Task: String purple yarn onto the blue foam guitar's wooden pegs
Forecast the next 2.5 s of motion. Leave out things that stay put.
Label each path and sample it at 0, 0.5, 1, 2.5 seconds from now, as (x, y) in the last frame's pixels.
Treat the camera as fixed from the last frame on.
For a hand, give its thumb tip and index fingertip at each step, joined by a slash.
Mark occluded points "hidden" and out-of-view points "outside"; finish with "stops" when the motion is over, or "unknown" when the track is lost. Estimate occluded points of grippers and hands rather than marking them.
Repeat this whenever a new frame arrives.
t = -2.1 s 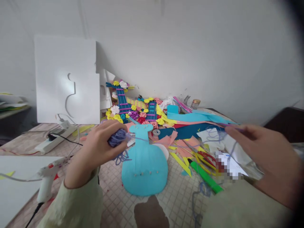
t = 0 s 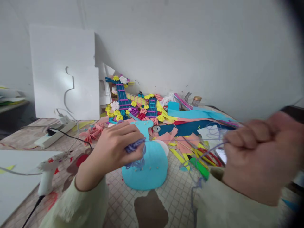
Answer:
ball of purple yarn: (136, 152) (113, 126) (128, 145) (145, 154)
purple yarn strand: (216, 149) (266, 158) (159, 175) (246, 204)
left hand: (142, 143)/(142, 144) (115, 121)/(120, 120) (135, 140)/(138, 138) (154, 150)/(155, 148)

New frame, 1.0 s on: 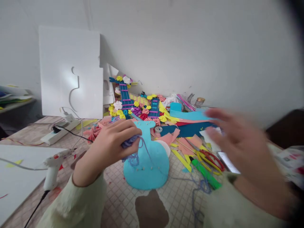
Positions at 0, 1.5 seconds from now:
ball of purple yarn: (132, 144) (147, 153)
purple yarn strand: (161, 174) (249, 207)
left hand: (138, 139)/(141, 138) (156, 150)/(158, 148)

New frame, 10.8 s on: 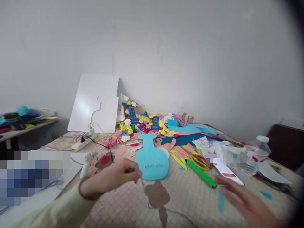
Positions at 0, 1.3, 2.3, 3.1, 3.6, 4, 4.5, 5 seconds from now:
purple yarn strand: (144, 187) (147, 188) (149, 173) (147, 176) (151, 180) (153, 183) (159, 189) (159, 189)
left hand: (143, 172)/(135, 183) (146, 160)/(141, 167) (144, 164)/(141, 168) (145, 164)/(145, 165) stops
right hand: (218, 191)/(213, 181) (154, 212)/outside (154, 182)/(152, 188) (151, 191)/(152, 200) (156, 194)/(160, 206) (160, 197)/(166, 213) (181, 199)/(178, 202) (210, 154)/(210, 151)

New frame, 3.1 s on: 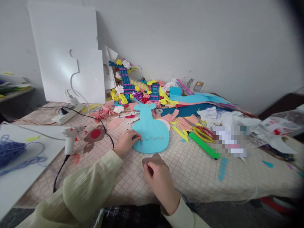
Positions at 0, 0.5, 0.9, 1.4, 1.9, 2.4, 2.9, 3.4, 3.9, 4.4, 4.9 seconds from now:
purple yarn strand: (143, 151) (148, 155) (151, 158) (156, 162) (156, 163) (156, 162) (157, 162) (156, 162) (154, 159) stops
right hand: (148, 166)/(149, 174) (153, 169)/(157, 180) (158, 172)/(163, 186) (181, 175)/(178, 177) (217, 127)/(217, 123) (241, 135)/(236, 129) (252, 143)/(245, 138) (164, 137)/(161, 138) (148, 135)/(146, 136) (146, 136)/(145, 138) (145, 138)/(145, 141)

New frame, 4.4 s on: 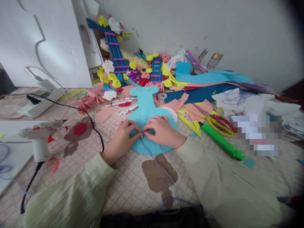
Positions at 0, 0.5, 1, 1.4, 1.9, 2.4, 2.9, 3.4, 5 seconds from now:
purple yarn strand: (157, 161) (158, 163) (159, 166) (160, 166) (162, 168) (160, 167) (159, 167) (159, 167) hidden
left hand: (142, 134)/(141, 134) (140, 134)/(141, 135) (139, 137)/(141, 138) (143, 138)/(141, 138) (141, 138)/(140, 138) stops
right hand: (146, 133)/(145, 135) (144, 134)/(145, 138) (146, 136)/(147, 138) (146, 137)/(147, 139) (146, 137)/(147, 139) (147, 138)/(145, 141) (153, 138)/(145, 144) (146, 137)/(146, 138) (31, 147)/(47, 148)

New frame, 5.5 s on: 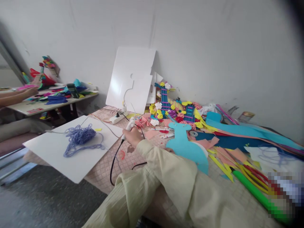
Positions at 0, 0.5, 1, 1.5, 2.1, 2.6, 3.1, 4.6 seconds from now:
purple yarn strand: hidden (110, 175) (194, 195) (195, 202) (195, 193) (195, 186) hidden hidden
white hot glue gun: (129, 127) (208, 92) outside (211, 178) (205, 169) (200, 174) (196, 173) (192, 170)
right hand: (124, 128)/(126, 130) (196, 89)/(193, 88) outside (202, 177)/(205, 193) (197, 169)/(199, 181) (201, 176)/(198, 181) (203, 172)/(201, 178) (204, 168)/(204, 176)

